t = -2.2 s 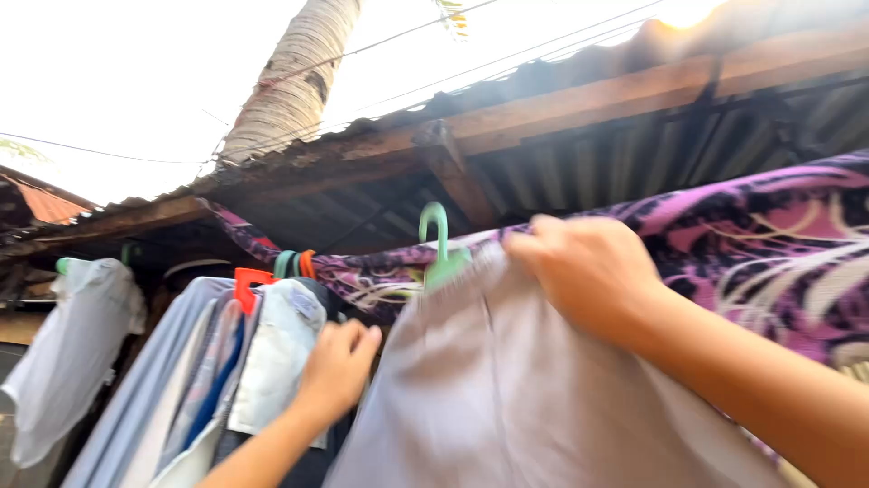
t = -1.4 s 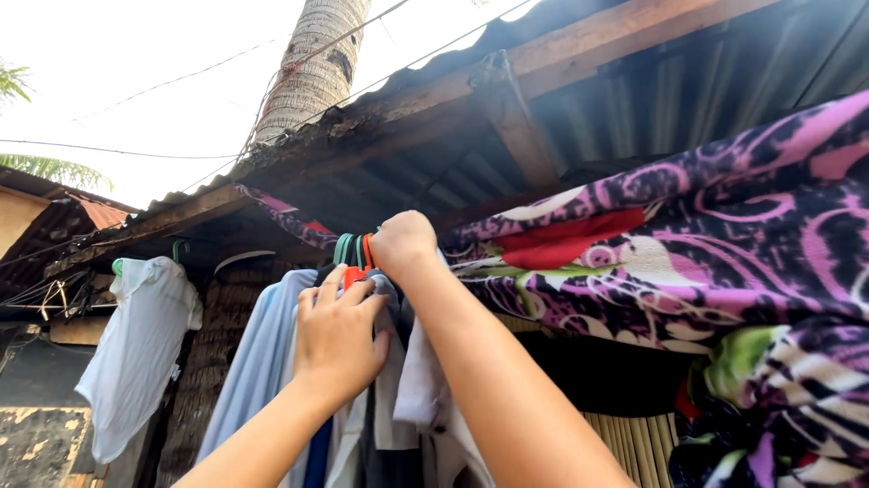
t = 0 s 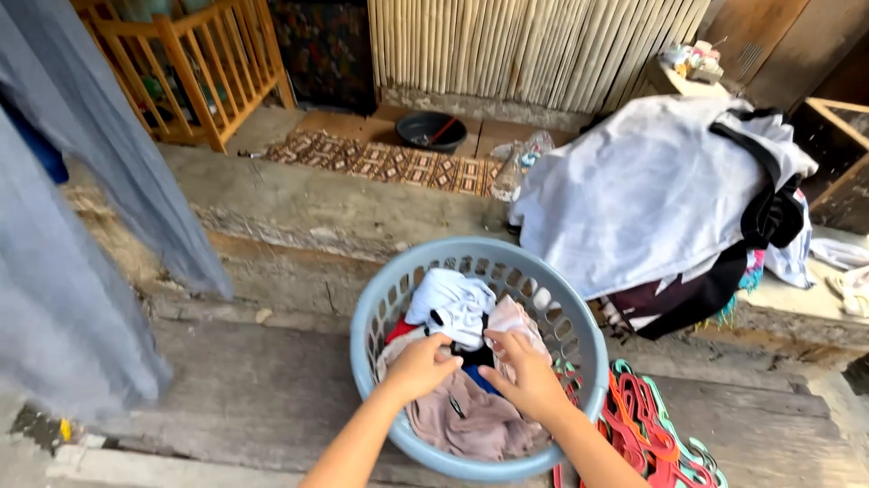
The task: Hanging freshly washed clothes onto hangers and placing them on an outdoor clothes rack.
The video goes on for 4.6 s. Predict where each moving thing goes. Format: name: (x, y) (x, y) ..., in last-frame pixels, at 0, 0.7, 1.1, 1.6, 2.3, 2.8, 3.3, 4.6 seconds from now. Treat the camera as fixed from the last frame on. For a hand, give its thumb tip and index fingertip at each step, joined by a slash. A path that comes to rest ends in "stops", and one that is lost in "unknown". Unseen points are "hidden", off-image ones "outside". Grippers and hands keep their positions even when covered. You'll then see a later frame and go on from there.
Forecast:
dusty pink shorts: (462, 418) (471, 434) (468, 429) (465, 432) (486, 420) (516, 354) (569, 375) (530, 302)
pink plastic hanger: hidden outside outside outside outside (582, 463) (636, 440) (673, 138)
left hand: (457, 360)/(444, 342) (454, 385)/(436, 376) (450, 386)/(432, 380) (447, 387)/(430, 381) (514, 386)/(506, 369) (630, 380)/(619, 369) (574, 347)/(554, 331) (622, 135)/(601, 106)
right hand: (485, 373)/(491, 335) (496, 457)/(489, 412) (492, 454)/(488, 411) (490, 452)/(486, 411) (532, 356)/(524, 364) (589, 468)/(584, 452) (650, 475)/(655, 453) (634, 338)/(593, 267)

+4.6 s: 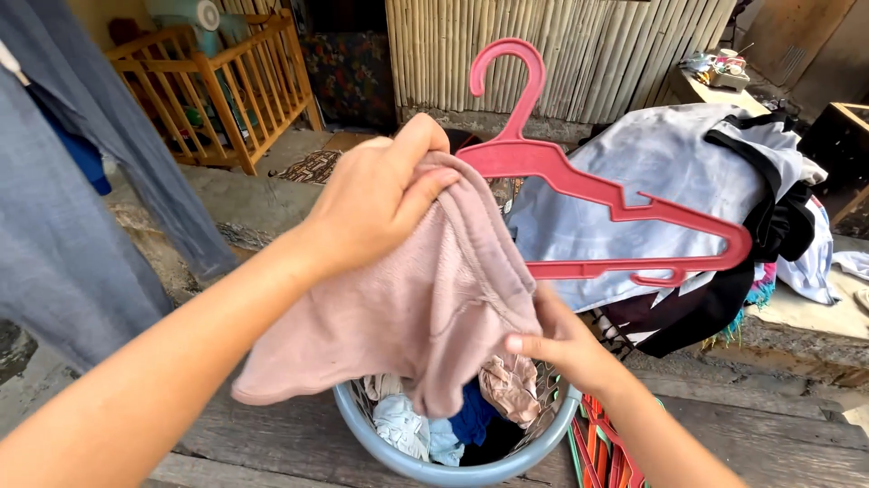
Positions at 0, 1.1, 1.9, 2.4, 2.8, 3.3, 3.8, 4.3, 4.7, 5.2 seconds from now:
dusty pink shorts: (401, 305) (461, 241) hidden hidden hidden hidden hidden hidden hidden hidden
pink plastic hanger: (543, 169) (408, 12) hidden hidden hidden hidden hidden hidden hidden hidden
pale blue shirt with black trim: (419, 314) (419, 314) (419, 314) (419, 314) (419, 314) (419, 314) (419, 314) (419, 314) (419, 314) (397, 298)
left hand: (450, 172)/(435, 150) (348, 98)/(338, 118) outside outside outside outside outside outside (353, 258)/(350, 247) (348, 338)/(333, 304)
right hand: (513, 341)/(501, 280) (621, 150)/(642, 149) unknown

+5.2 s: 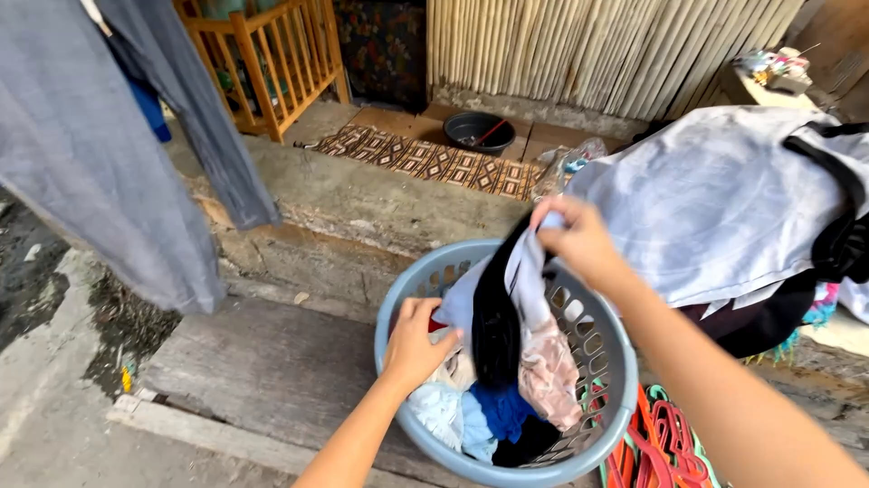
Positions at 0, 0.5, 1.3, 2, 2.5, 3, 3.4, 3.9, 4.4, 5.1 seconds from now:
pale blue shirt with black trim: (502, 298) (524, 336) (484, 360) hidden hidden hidden hidden hidden hidden hidden
bunch of hangers with blue and grey trousers: (109, 149) (109, 149) (109, 149) (109, 149) (109, 149) (109, 149) outside outside outside outside
left hand: (456, 331)/(439, 298) (452, 281)/(468, 284) (459, 414)/(449, 381) outside unknown
right hand: (539, 240)/(536, 229) (588, 202)/(581, 160) (491, 423)/(487, 395) outside unknown

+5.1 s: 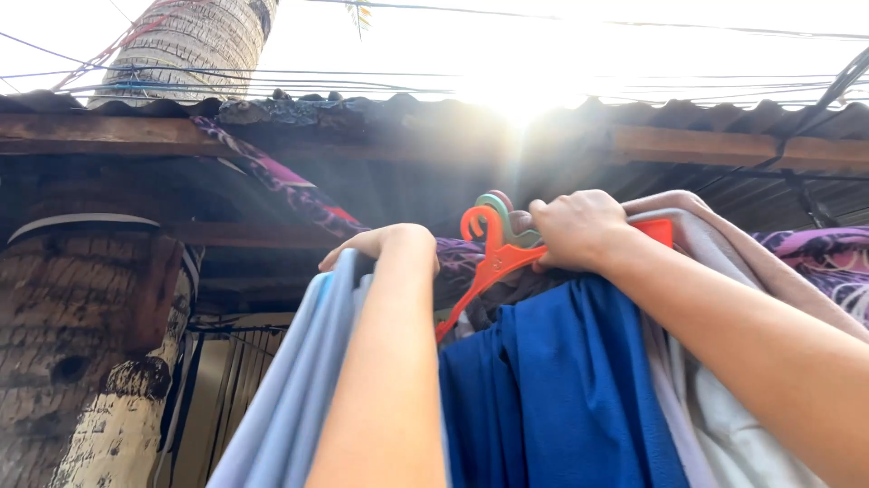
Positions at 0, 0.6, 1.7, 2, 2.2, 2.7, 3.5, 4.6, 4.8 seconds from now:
light grey shorts on green hanger: (713, 258) (733, 274) (689, 294) (667, 303) (656, 304) (717, 321) hidden hidden hidden
dusty pink shorts: (767, 264) outside (810, 276) (800, 281) (783, 277) (770, 295) (829, 299) hidden hidden
pink plastic hanger: (502, 199) (507, 201) (498, 218) hidden hidden hidden (578, 258) hidden hidden
bunch of hangers with blue and grey trousers: (584, 380) (574, 381) (543, 364) (556, 352) (556, 358) (617, 389) (671, 441) outside outside
bunch of shirts on green hangers: (299, 393) (349, 387) (288, 275) (326, 278) (321, 263) (307, 265) (397, 383) hidden hidden
left hand: (409, 290)/(384, 285) (398, 312)/(379, 295) (323, 157)/(317, 141) (352, 192)/(345, 184) (348, 193)/(336, 175) (336, 197)/(328, 173) (434, 304)/(396, 254) outside/(837, 285) outside
right hand: (535, 269)/(545, 223) (541, 268)/(546, 224) (522, 295)/(535, 264) (522, 325)/(523, 288) (515, 326)/(515, 292) (572, 351)/(559, 298) (629, 349)/(620, 290) outside outside

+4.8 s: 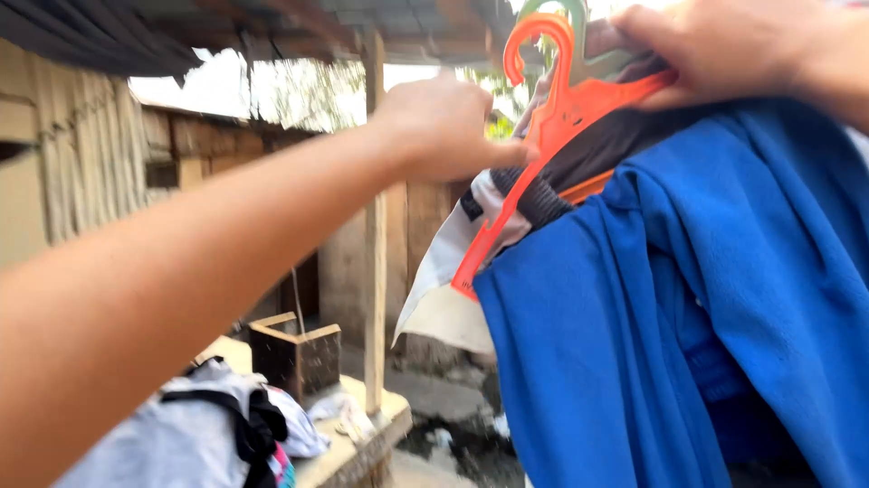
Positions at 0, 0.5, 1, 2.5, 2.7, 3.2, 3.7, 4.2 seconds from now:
dusty pink shorts: hidden (823, 45) (592, 109) (323, 19) (308, 22) (231, 55) hidden hidden
pink plastic hanger: hidden (575, 16) (425, 78) outside hidden hidden hidden hidden
bunch of hangers with blue and grey trousers: (693, 298) (663, 278) (501, 256) (111, 88) (80, 82) outside outside outside
left hand: (536, 158)/(468, 138) (512, 125)/(453, 126) (327, 122)/(283, 101) outside outside outside outside (86, 2)/outside
right hand: (638, 103)/(623, 33) (630, 125)/(619, 57) (482, 168)/(470, 115) outside outside outside outside outside

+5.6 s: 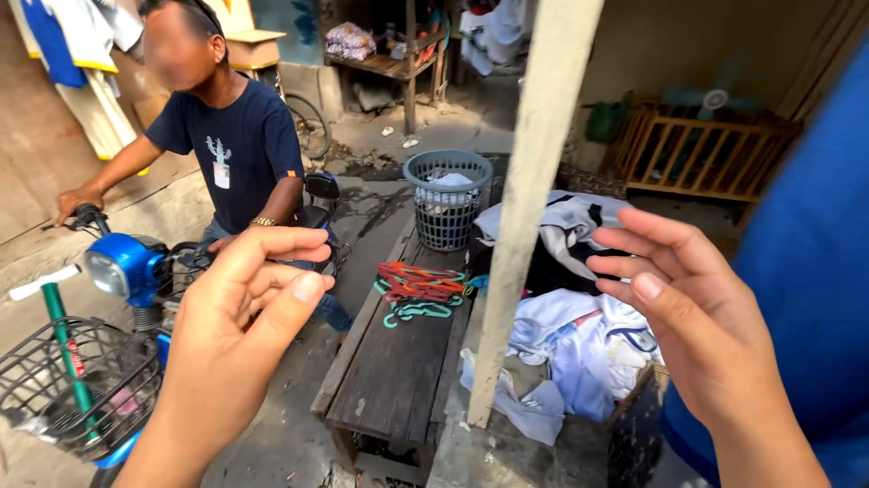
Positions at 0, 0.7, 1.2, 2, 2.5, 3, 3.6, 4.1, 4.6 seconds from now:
bunch of shirts on green hangers: (496, 30) (496, 30) (496, 30) (496, 30) (496, 30) (496, 30) (496, 30) (497, 37) (519, 30)
left hand: (313, 283)/(320, 242) (223, 326)/(236, 286) (78, 271)/(87, 251) (134, 117)/(143, 116) (237, 82)/(245, 79) (283, 44)/(288, 40) outside/(393, 1) outside outside
right hand: (648, 274)/(632, 214) (508, 303)/(484, 281) (274, 234)/(263, 225) (226, 129)/(223, 124) (284, 103)/(285, 98) (339, 57)/(344, 53) outside outside outside

